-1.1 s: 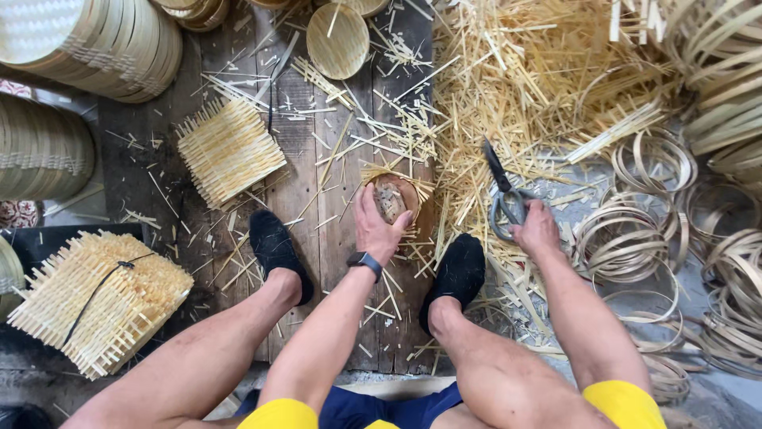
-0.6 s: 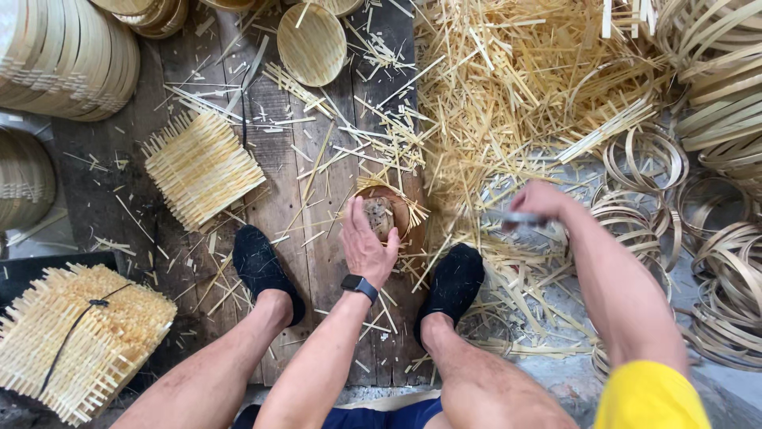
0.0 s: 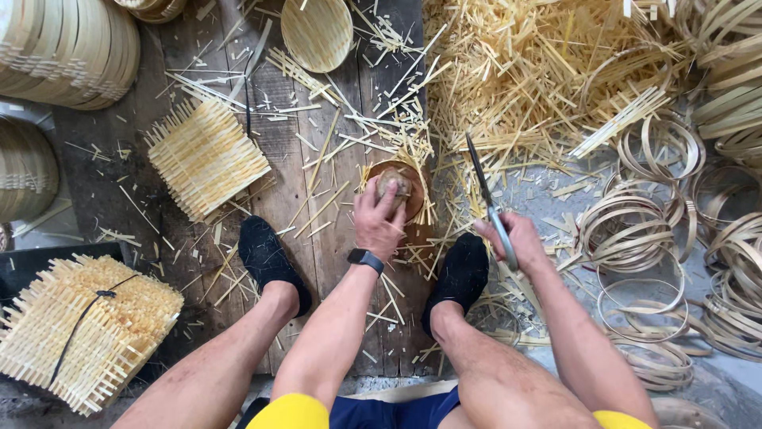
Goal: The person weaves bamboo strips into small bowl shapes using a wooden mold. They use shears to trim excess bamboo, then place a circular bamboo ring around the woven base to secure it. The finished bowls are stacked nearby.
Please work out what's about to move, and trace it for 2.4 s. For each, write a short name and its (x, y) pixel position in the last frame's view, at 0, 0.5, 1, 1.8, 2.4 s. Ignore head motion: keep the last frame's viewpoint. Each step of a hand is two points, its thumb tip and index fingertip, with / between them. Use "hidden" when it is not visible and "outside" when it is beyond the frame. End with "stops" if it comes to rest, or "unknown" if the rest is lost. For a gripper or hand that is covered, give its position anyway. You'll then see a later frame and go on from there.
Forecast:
large metal shears: (491, 209) (464, 218) (471, 206) (464, 199) (477, 199)
small wooden mold block: (393, 187) (392, 193) (404, 202) (406, 204) (409, 207)
small woven bamboo bowl with ragged edge: (402, 188) (399, 190) (411, 203) stops
left hand: (402, 207)/(396, 179) (400, 212)/(383, 179) (409, 222)/(395, 184) (424, 218)/(387, 186) (418, 225)/(394, 182)
right hand: (474, 223)/(490, 230) (446, 236)/(458, 256) (486, 218)/(502, 209) (482, 208)/(494, 198) (482, 211)/(503, 200)

